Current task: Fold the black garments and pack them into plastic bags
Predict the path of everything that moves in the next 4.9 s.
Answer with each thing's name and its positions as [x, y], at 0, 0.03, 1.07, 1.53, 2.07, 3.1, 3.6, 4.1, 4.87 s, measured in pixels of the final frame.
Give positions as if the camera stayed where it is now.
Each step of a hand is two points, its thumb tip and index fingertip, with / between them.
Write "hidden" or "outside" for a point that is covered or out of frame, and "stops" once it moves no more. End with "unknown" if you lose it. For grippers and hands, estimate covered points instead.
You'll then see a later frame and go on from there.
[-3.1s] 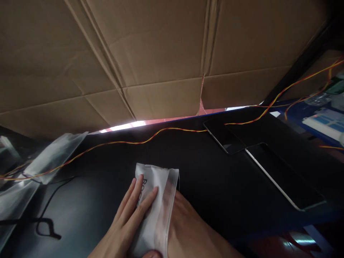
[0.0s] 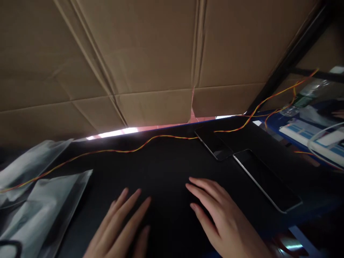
frosted plastic zip bag with logo: [44, 215] [44, 215] [44, 215] hidden hidden [164, 218] [160, 220] [161, 222] [107, 227]
left hand: [144, 221]/[154, 196] [144, 221]/[154, 196] [165, 210]/[166, 182] unknown
right hand: [197, 201]/[186, 184] [194, 202]/[183, 184] [178, 202]/[176, 176] [179, 202]/[177, 177] [183, 200]/[177, 179] [186, 209]/[186, 228] [186, 213]/[190, 233] [197, 214]/[183, 202] [192, 197]/[178, 190]

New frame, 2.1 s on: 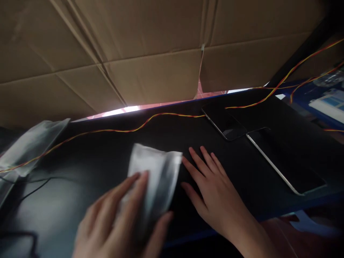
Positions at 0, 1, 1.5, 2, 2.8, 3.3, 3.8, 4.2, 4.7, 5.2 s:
frosted plastic zip bag with logo: hidden [166, 201] [161, 203] [162, 204] [103, 210] [53, 215] stops
black garment: hidden hidden hidden hidden [169, 187] [170, 183] [178, 198] [180, 195] [185, 194] [181, 192]
right hand: [187, 181]/[180, 160] [190, 191]/[190, 209] [190, 194]/[194, 212] [203, 196]/[187, 184] [197, 179]/[181, 172] [163, 199]/[159, 179] [201, 185]/[195, 170] [186, 182]/[181, 156] [239, 174]/[238, 147] [209, 130]/[206, 123]

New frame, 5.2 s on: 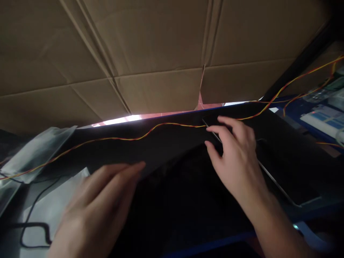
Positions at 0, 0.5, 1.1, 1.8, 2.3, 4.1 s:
black garment: [185, 201] [173, 201] [181, 202] [181, 198] [178, 198] [181, 210]
left hand: [127, 185]/[137, 168] [137, 184]/[131, 166] [160, 238]/[162, 188] [167, 215]/[164, 176] [136, 205]/[146, 177] [138, 219]/[154, 189]
right hand: [212, 142]/[209, 135] [203, 212]/[187, 181] [202, 202]/[197, 171] [197, 191]/[195, 161] [210, 174]/[201, 155] [214, 186]/[206, 172]

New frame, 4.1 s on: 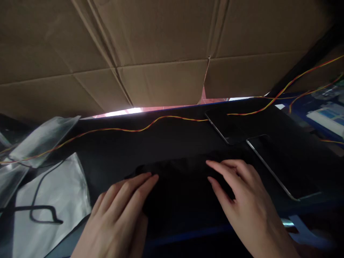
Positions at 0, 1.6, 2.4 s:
black garment: [180, 197] [187, 192] [183, 187]
left hand: [139, 204]/[155, 177] [150, 195]/[161, 176] [149, 196]/[161, 175]
right hand: [214, 177]/[206, 163] [223, 174]/[223, 168] [240, 164]/[235, 152]

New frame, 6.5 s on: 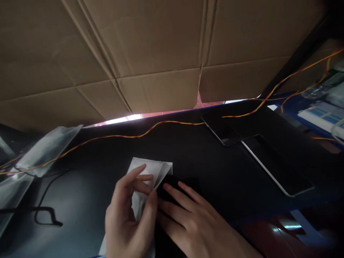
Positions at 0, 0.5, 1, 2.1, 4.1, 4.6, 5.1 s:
frosted plastic zip bag with logo: [144, 202] [152, 204] [152, 204] [158, 201] [166, 212] [135, 185] [85, 190]
left hand: [148, 191]/[143, 170] [169, 246]/[155, 178] [159, 255]/[147, 177] [167, 252]/[150, 176] unknown
right hand: [162, 239]/[150, 212] [157, 204]/[147, 185] [141, 212]/[121, 192] [172, 213]/[158, 183] [209, 175]/[204, 178] [209, 182]/[200, 169] [206, 181]/[194, 168]

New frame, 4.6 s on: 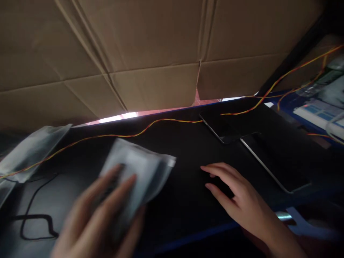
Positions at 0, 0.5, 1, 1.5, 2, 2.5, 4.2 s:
frosted plastic zip bag with logo: [132, 188] [75, 196] [75, 196] [75, 196] [122, 195] [156, 194] [168, 209]
right hand: [210, 182]/[201, 169] [207, 181]/[195, 168] [190, 188]/[185, 163] [190, 189]/[185, 164] [190, 188]/[186, 163] [190, 187]/[185, 165] [192, 200]/[179, 180]

